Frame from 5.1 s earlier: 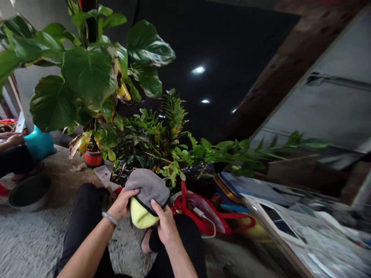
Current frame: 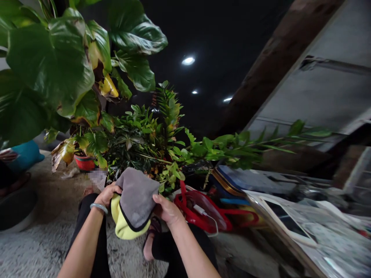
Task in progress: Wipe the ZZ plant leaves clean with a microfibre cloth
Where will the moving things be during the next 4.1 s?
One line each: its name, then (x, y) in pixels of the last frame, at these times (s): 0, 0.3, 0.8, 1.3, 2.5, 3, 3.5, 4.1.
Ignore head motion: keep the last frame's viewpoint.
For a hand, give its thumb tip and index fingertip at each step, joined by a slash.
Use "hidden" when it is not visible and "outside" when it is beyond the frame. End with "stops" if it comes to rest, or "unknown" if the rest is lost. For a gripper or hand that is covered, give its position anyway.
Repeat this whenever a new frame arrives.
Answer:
grey and yellow microfibre cloth: (134, 202) (130, 204) (152, 176) (158, 170) (171, 157) (141, 185) (141, 189) (143, 186)
left hand: (121, 194)/(123, 187) (123, 192)/(123, 188) (121, 177)/(122, 178) (121, 173)/(123, 170) (118, 170)/(123, 172) (123, 175)/(128, 172) (124, 183)/(130, 182) (123, 178)/(123, 175)
right hand: (150, 197)/(141, 192) (139, 208)/(133, 201) (159, 179)/(157, 174) (168, 163)/(163, 162) (165, 165)/(164, 157) (142, 197)/(144, 191) unknown

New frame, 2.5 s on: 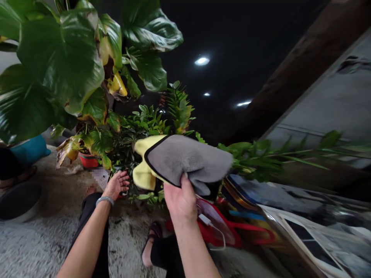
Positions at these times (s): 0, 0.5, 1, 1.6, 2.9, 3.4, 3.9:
grey and yellow microfibre cloth: (180, 162) (144, 188) (145, 193) (147, 190) (182, 152) (163, 152) (159, 159)
left hand: (121, 170)/(126, 173) (126, 176)/(131, 174) (126, 185)/(133, 185) (127, 180)/(127, 176) (112, 170)/(121, 169) (113, 170)/(121, 168) unknown
right hand: (173, 170)/(172, 161) (145, 202)/(148, 195) unknown

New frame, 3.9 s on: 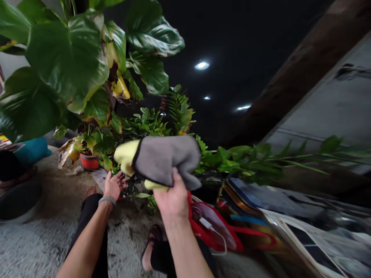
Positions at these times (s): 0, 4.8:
grey and yellow microfibre cloth: (161, 161) (146, 183)
right hand: (163, 167)/(163, 163) (150, 186)/(151, 182)

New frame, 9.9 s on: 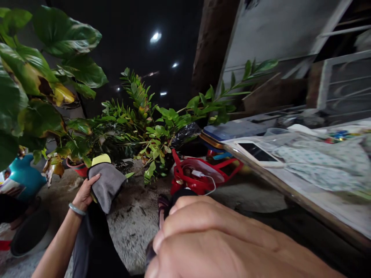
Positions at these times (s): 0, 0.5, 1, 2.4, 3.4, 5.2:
grey and yellow microfibre cloth: (106, 181) (106, 181) (106, 181) (104, 149) (121, 189) (102, 167)
left hand: (101, 175)/(102, 173) (100, 177)/(102, 175) (103, 178)/(103, 173) (96, 148)/(95, 144) (109, 188)/(117, 184) (98, 172)/(98, 175)

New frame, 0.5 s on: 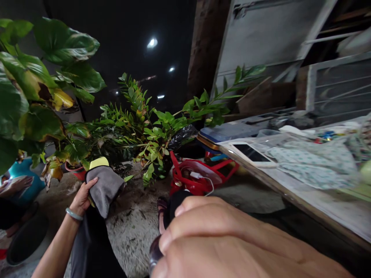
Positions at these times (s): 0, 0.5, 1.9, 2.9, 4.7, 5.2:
grey and yellow microfibre cloth: (104, 185) (105, 184) (103, 152) (120, 192) (101, 170) (97, 173)
left hand: (99, 180)/(100, 178) (102, 181)/(102, 176) (95, 151)/(94, 148) (107, 191)/(115, 187) (97, 176)/(97, 178) (95, 176)/(95, 178)

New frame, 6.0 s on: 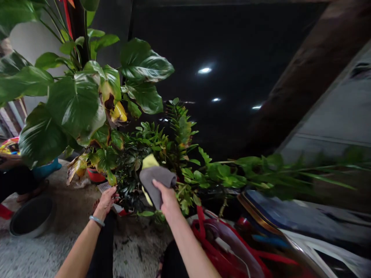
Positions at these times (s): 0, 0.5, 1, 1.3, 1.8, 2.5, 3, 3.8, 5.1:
grey and yellow microfibre cloth: (157, 181) (161, 177) (162, 170) (159, 195) (151, 198) (166, 160) (165, 167) (147, 201) (127, 169)
right hand: (152, 180)/(156, 179) (157, 179)/(160, 178) (160, 175)/(166, 172) (158, 192)/(159, 189) (152, 197)/(152, 193) (161, 169)/(167, 167) (161, 171)/(168, 171) (146, 194)/(148, 195) (127, 181)/(127, 171)

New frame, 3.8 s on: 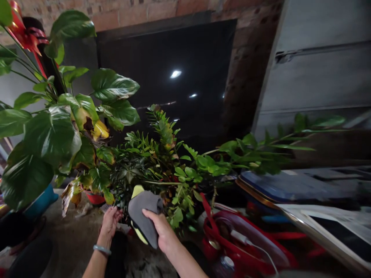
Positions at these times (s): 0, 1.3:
grey and yellow microfibre cloth: (144, 215) (117, 187)
right hand: (142, 207)/(145, 208) (119, 199)/(118, 188)

